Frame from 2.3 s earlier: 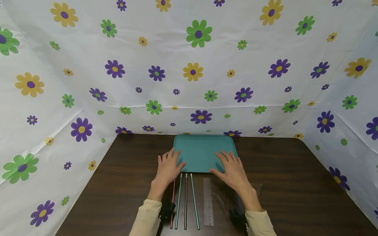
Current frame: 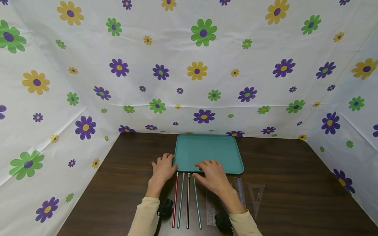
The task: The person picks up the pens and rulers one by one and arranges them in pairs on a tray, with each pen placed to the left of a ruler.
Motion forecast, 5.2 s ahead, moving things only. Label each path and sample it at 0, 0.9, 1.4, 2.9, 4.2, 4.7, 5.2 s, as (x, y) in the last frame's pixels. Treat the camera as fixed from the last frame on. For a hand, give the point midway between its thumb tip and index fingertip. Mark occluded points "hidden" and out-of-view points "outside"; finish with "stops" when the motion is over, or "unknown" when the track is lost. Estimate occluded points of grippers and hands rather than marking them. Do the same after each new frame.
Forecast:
right hand: (197, 172) (191, 176) (187, 179) (177, 189) (174, 191) (174, 194) (174, 195)

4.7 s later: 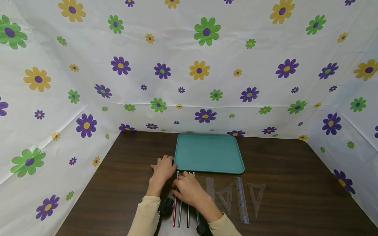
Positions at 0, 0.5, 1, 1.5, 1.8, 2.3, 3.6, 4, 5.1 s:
red pencil: (176, 199) (176, 199) (176, 199) (176, 199) (176, 199) (177, 199) (190, 180) (191, 176) (193, 163)
right hand: (175, 193) (175, 194) (175, 194) (176, 194) (177, 193) (178, 191) (190, 173) (191, 170) (191, 162)

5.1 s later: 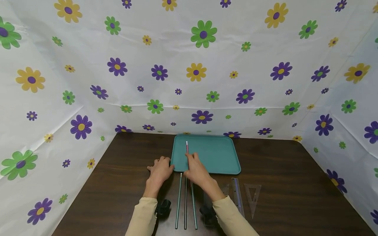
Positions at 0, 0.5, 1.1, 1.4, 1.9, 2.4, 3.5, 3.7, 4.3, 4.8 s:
red pencil: (190, 165) (189, 163) (187, 162) (187, 160) (185, 158) (185, 158) (181, 157) (181, 157) (181, 156) (179, 155)
right hand: (188, 163) (188, 161) (186, 161) (186, 160) (184, 158) (185, 159) (181, 160) stops

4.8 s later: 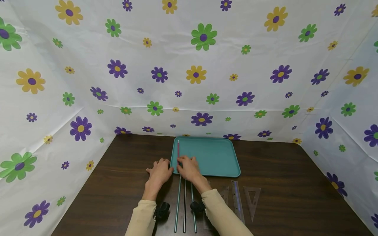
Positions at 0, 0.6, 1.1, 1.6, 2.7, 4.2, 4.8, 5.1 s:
right hand: (179, 163) (177, 164) (178, 163) (175, 164) (178, 170) (187, 178) (194, 182) (194, 186)

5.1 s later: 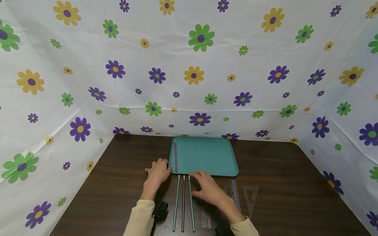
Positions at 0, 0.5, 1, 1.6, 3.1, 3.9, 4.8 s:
clear straight ruler: (206, 204) (206, 204) (206, 204) (206, 204) (204, 204) (204, 199) (203, 189)
right hand: (192, 186) (195, 191) (200, 193) (201, 195) (198, 190) (199, 184) (202, 176)

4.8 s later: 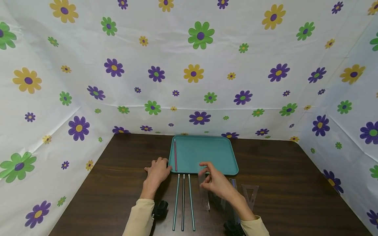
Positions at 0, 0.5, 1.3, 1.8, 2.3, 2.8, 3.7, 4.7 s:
clear straight ruler: (203, 188) (202, 183) (198, 178) (195, 171) (195, 167) (194, 163) (191, 158) (188, 154)
right hand: (202, 176) (201, 172) (199, 167) (197, 165) (197, 162) (197, 161) (194, 158) (191, 154)

